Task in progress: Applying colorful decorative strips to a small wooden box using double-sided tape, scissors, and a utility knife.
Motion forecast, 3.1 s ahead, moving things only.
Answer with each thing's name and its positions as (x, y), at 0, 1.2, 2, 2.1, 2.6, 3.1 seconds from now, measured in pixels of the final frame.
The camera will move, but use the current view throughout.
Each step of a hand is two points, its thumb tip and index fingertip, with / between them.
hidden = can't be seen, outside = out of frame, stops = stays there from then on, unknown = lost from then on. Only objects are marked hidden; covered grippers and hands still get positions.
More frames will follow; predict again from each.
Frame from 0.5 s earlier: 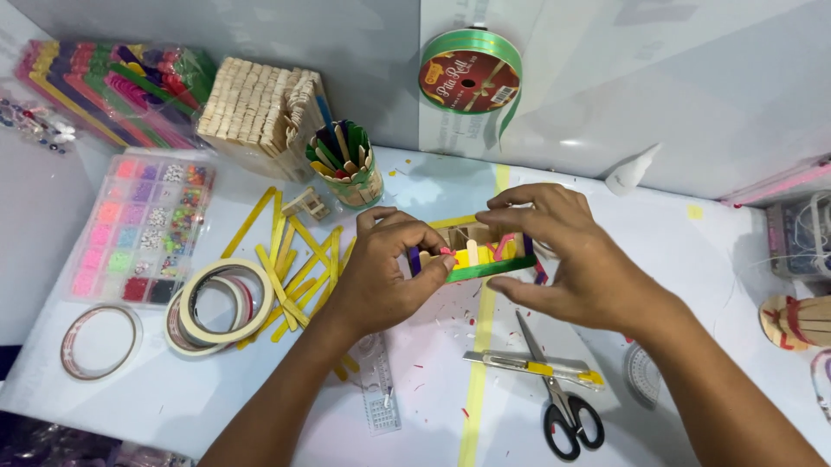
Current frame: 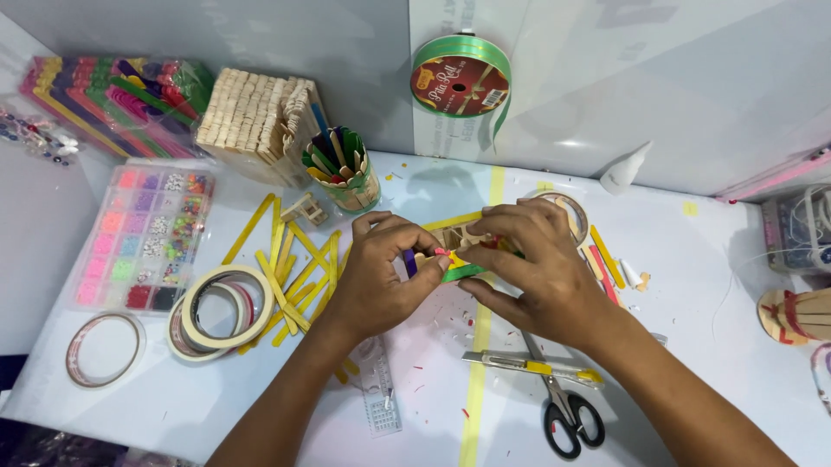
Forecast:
left hand: (446, 262)/(435, 261) (447, 266)/(442, 261) (442, 267)/(439, 264) (443, 269)/(440, 265) (434, 267)/(433, 265) (431, 272)/(429, 267)
right hand: (458, 279)/(465, 254) (456, 258)/(446, 250) (454, 264)/(444, 254) (453, 265)/(443, 252) (461, 259)/(447, 238) (458, 266)/(457, 236)

